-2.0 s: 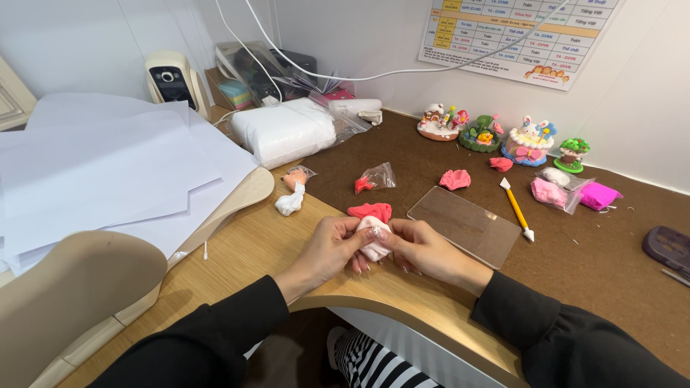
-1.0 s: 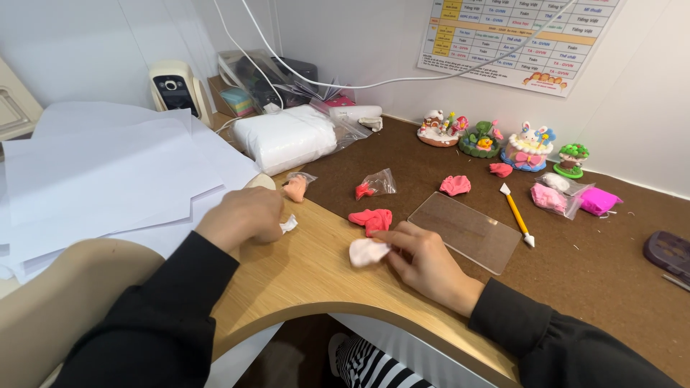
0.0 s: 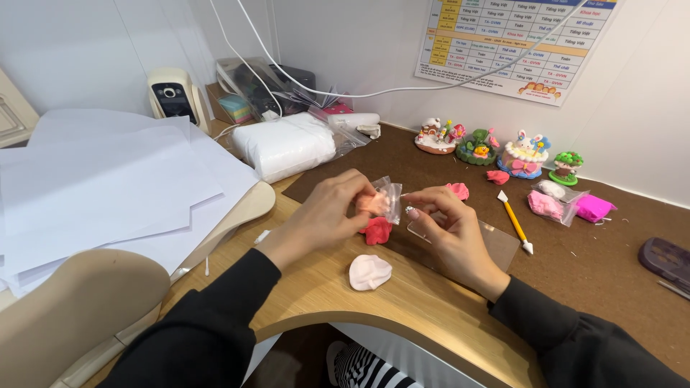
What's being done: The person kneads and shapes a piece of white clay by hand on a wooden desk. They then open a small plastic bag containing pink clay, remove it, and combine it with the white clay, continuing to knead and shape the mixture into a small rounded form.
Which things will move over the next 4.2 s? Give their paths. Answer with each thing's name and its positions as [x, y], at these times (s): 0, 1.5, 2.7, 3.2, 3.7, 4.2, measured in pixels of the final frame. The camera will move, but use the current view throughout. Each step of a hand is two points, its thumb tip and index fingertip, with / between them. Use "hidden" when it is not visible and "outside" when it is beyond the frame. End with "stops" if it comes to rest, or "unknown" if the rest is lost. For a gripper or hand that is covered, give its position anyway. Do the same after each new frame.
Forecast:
small plastic bag of peach-pink clay: [378, 202] [390, 207] [398, 224] [402, 223] [403, 213] [401, 216]
left hand: [363, 215]/[370, 200] [381, 200]/[391, 194] [395, 216]/[392, 223] [406, 215]/[401, 227] [401, 202]/[400, 213] [394, 200]/[396, 212]
right hand: [410, 211]/[404, 198] [404, 223]/[399, 199] [407, 235]/[400, 224] [413, 226]/[412, 222] [423, 210]/[413, 211] [413, 225]/[405, 218]

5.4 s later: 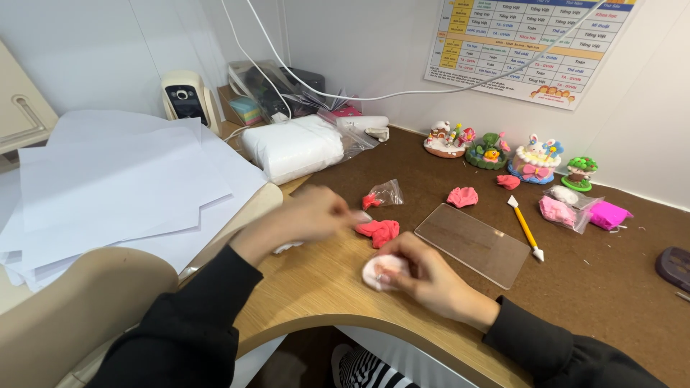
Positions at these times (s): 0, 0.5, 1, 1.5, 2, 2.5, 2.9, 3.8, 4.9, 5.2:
pale pinkish-white clay lump: [383, 272] [382, 271] [391, 260] [389, 257] [381, 265] [392, 254] [385, 261] [393, 264] [382, 250] [392, 251]
small plastic bag of peach-pink clay: [356, 218] [327, 214] stops
left hand: [370, 217]/[348, 226] [388, 263]/[380, 273] [394, 249]/[387, 262] [421, 276]/[389, 260] [396, 259]/[380, 277] [414, 290]/[387, 271] [397, 259]/[381, 285] [398, 255]/[396, 246] [386, 249]/[379, 254] [400, 274]/[393, 261]
right hand: [381, 274]/[379, 261] [379, 267]/[380, 252] [388, 262]/[401, 280] [384, 292]/[390, 279] [371, 293]/[387, 267] [398, 244]/[401, 262] [377, 281]/[378, 259] [385, 272]/[390, 289] [402, 257]/[406, 228] [387, 256]/[391, 241]

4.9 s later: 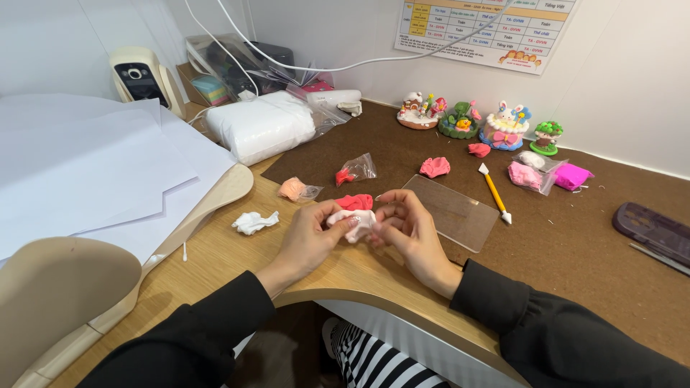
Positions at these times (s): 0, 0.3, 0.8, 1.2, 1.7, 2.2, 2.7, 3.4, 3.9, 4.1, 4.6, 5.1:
pale pinkish-white clay lump: [354, 223] [363, 223] [360, 222] [363, 242] [379, 240] [376, 241] [378, 243] [368, 233] [377, 247] [363, 238] [366, 235] [362, 217]
left hand: [357, 222]/[351, 227] [372, 245]/[365, 233] [350, 201]/[373, 245] [378, 244]/[370, 255] [386, 260]/[381, 212] [372, 260]/[356, 259] [383, 260]/[374, 234] [367, 235]/[353, 251] [381, 261]/[370, 240] [372, 241]/[355, 246] [362, 226]/[352, 245] [367, 230]/[352, 240]
right hand: [374, 229]/[378, 200] [359, 229]/[363, 214] [372, 216]/[356, 211] [359, 226]/[369, 245] [369, 219]/[387, 254] [360, 257]/[380, 239] [372, 220]/[391, 261] [375, 228]/[380, 247] [374, 214]/[378, 261] [373, 220]/[371, 206] [375, 223]/[381, 248] [378, 213]/[377, 205]

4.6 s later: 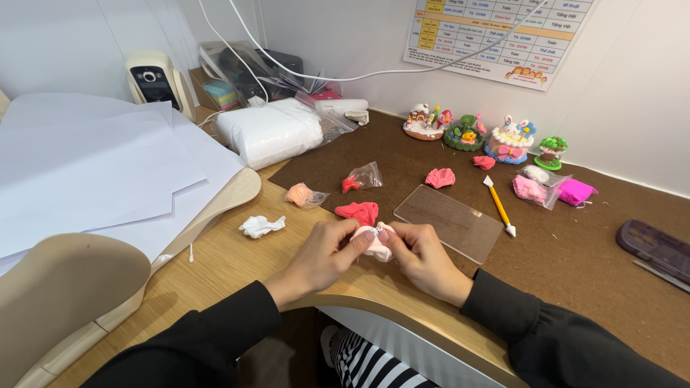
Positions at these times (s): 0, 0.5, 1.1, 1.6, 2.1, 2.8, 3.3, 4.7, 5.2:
pale pinkish-white clay lump: [373, 242] [370, 224] [375, 232] [374, 233] [374, 235] stops
left hand: [370, 233]/[358, 251] [375, 237]/[359, 246] [376, 238]/[369, 242] [369, 238]/[366, 244] [367, 244]/[364, 249] [368, 245]/[365, 251] [367, 243]/[365, 250] [363, 247]/[365, 248] [363, 232]/[366, 246]
right hand: [382, 231]/[387, 256] [385, 220]/[384, 213] [383, 225]/[386, 244] [379, 240]/[387, 252] [376, 242]/[384, 253] [377, 244]/[385, 254] [375, 242]/[386, 255] [373, 247]/[376, 257] [386, 222]/[385, 254]

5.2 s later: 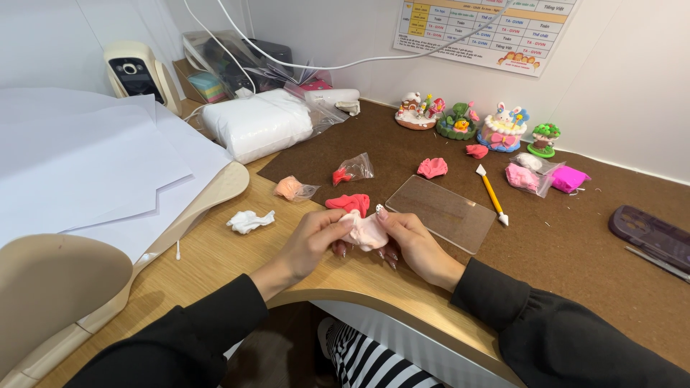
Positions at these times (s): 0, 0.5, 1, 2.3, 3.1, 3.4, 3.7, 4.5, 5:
pale pinkish-white clay lump: [365, 231] [373, 246] [359, 234] [365, 237] stops
left hand: [353, 225]/[357, 239] [380, 268]/[368, 254] [364, 225]/[360, 245] [353, 234]/[355, 253] [359, 233]/[362, 252] [358, 232]/[359, 252] [359, 232]/[359, 253] [360, 236]/[361, 253] [364, 225]/[363, 219]
right hand: [376, 214]/[376, 246] [379, 207]/[378, 248] [376, 217]/[374, 238] [367, 235]/[372, 239] [366, 234]/[371, 240] [367, 236]/[373, 241] [367, 237]/[372, 241] [366, 237]/[370, 240] [366, 225]/[376, 237]

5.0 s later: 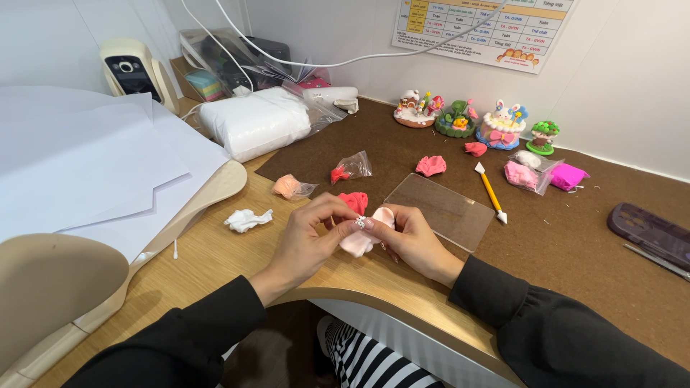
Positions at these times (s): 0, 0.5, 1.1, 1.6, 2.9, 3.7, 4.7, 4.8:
left hand: [362, 223]/[361, 217] [353, 224]/[357, 221] [347, 223]/[357, 223] [350, 225]/[359, 223] [345, 207]/[348, 218] [349, 208]/[352, 217] [320, 215]/[329, 229] [317, 215]/[323, 226]
right hand: [365, 223]/[374, 235] [361, 225]/[373, 239] [360, 233]/[372, 238] [364, 230]/[371, 238] [361, 230]/[372, 238] [374, 211]/[374, 231] stops

